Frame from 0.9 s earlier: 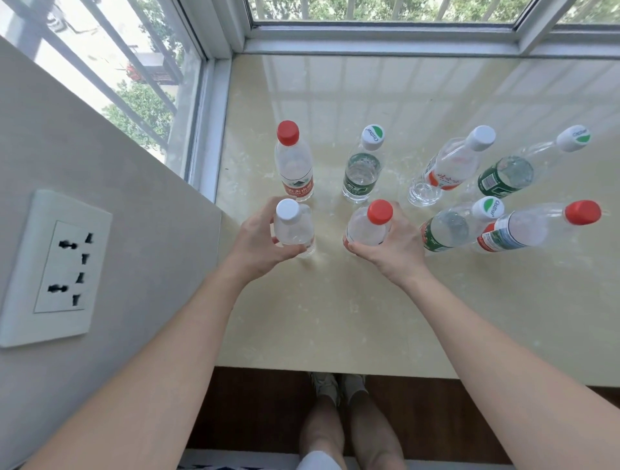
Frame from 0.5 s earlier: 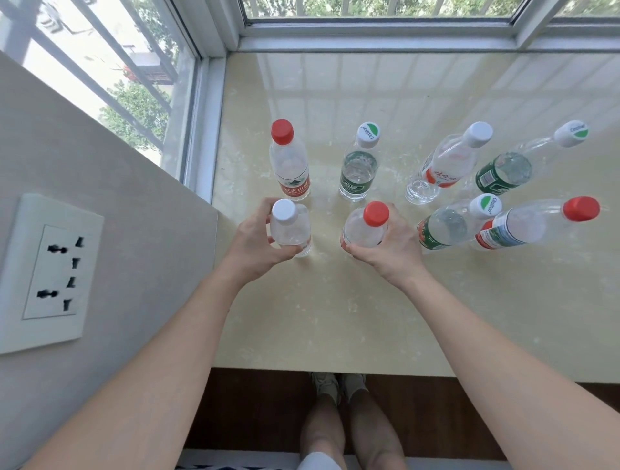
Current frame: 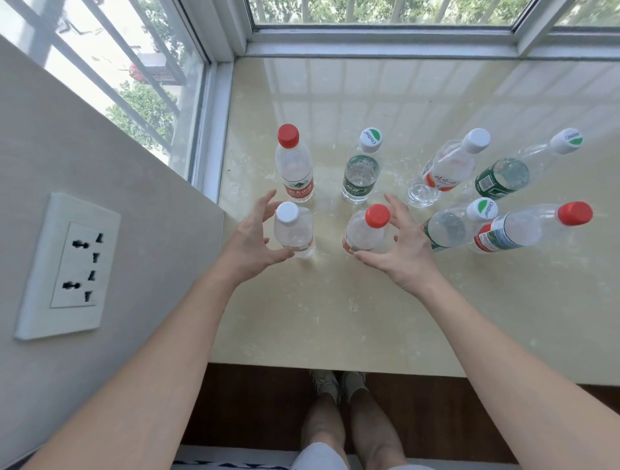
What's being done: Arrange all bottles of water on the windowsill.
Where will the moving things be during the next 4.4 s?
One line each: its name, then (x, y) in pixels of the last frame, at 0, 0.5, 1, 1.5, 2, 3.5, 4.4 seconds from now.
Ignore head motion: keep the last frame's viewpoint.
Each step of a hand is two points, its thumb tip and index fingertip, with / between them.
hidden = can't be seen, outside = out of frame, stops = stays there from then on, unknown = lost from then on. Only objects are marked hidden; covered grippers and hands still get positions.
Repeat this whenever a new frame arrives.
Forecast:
red-capped bottle with red label: (294, 167) (294, 167) (293, 160) (295, 162) (293, 161) (320, 157) (320, 157)
green-label bottle with white-green cap: (362, 169) (362, 169) (362, 166) (361, 162) (361, 165) (383, 156) (383, 156)
left hand: (296, 254)/(276, 192) (259, 201)/(247, 167) (304, 171)/(289, 134) (305, 175)/(295, 143) (298, 180)/(280, 140) (446, 179)/(438, 131) (469, 180)/(460, 144)
right hand: (353, 256)/(384, 196) (408, 156)/(425, 133) (352, 180)/(371, 139) (348, 168)/(363, 138) (349, 176)/(367, 133) (535, 179)/(547, 144) (510, 186)/(514, 155)

